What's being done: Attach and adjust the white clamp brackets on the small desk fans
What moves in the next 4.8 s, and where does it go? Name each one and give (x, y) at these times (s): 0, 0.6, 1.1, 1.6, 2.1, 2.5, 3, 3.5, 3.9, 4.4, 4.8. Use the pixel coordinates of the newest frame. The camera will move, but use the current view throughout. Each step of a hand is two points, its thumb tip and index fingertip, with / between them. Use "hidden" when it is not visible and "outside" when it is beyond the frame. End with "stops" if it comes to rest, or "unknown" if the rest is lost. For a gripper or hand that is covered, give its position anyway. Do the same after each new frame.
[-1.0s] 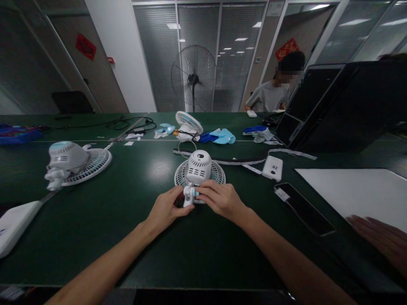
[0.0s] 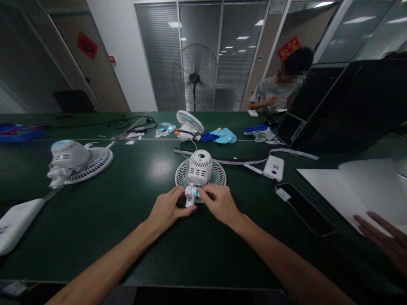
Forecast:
right hand: (199, 191)/(202, 199) (199, 191)/(199, 194) (200, 196)/(196, 189) (199, 193)/(199, 187) (199, 188)/(201, 194) (199, 192)/(200, 196) (198, 193)/(199, 196) (199, 195)/(198, 193) (201, 199)/(196, 190) stops

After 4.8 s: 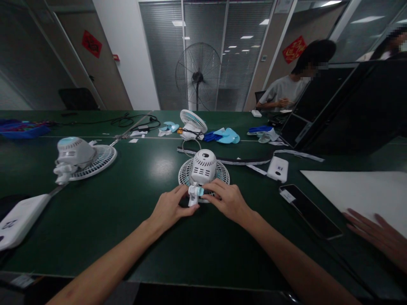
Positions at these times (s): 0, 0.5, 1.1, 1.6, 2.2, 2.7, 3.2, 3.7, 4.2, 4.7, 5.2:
small white fan with teal knob: (204, 171) (204, 171) (204, 171) (204, 171) (203, 172) (149, 147) (147, 140) stops
small white fan with teal cap: (81, 158) (81, 158) (81, 158) (81, 158) (81, 158) (81, 158) (81, 158) (82, 156) (85, 156) (84, 157) (106, 165)
left hand: (197, 206)/(190, 198) (197, 206)/(190, 198) (197, 206)/(190, 198) (196, 206)/(190, 199) (186, 189)/(191, 181) (140, 158)/(137, 153) unknown
right hand: (204, 196)/(201, 190) (206, 197)/(201, 188) (206, 197)/(202, 190) (204, 199)/(201, 190) (204, 196)/(208, 204) (203, 199)/(204, 206) (202, 201)/(204, 208) stops

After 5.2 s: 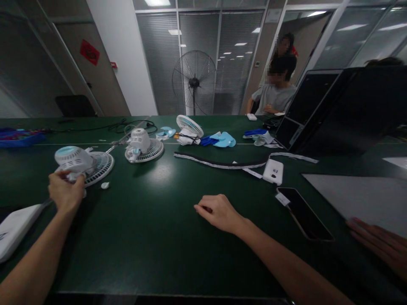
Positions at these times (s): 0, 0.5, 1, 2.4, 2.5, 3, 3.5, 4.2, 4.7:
small white fan with teal cap: (100, 173) (124, 181) (208, 175) (214, 175) stops
white clamp bracket: hidden hidden hidden (184, 197) (183, 199) (193, 200) (199, 192) (204, 187) (203, 188)
right hand: (197, 209)/(201, 215) (194, 212)/(194, 214) (205, 205)/(208, 213) (203, 215)/(203, 212) (203, 216)/(203, 214) (219, 201)/(215, 203) (214, 198)/(211, 196) (210, 199)/(204, 190) (211, 197)/(205, 189)

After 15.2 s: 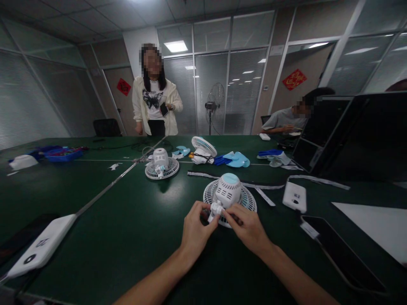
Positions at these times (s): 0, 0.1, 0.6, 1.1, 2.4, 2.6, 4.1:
right hand: (226, 214)/(224, 218) (226, 215)/(224, 217) (226, 216)/(221, 211) (225, 215)/(222, 213) (227, 216)/(221, 210) (225, 217)/(221, 210) (229, 215)/(226, 220)

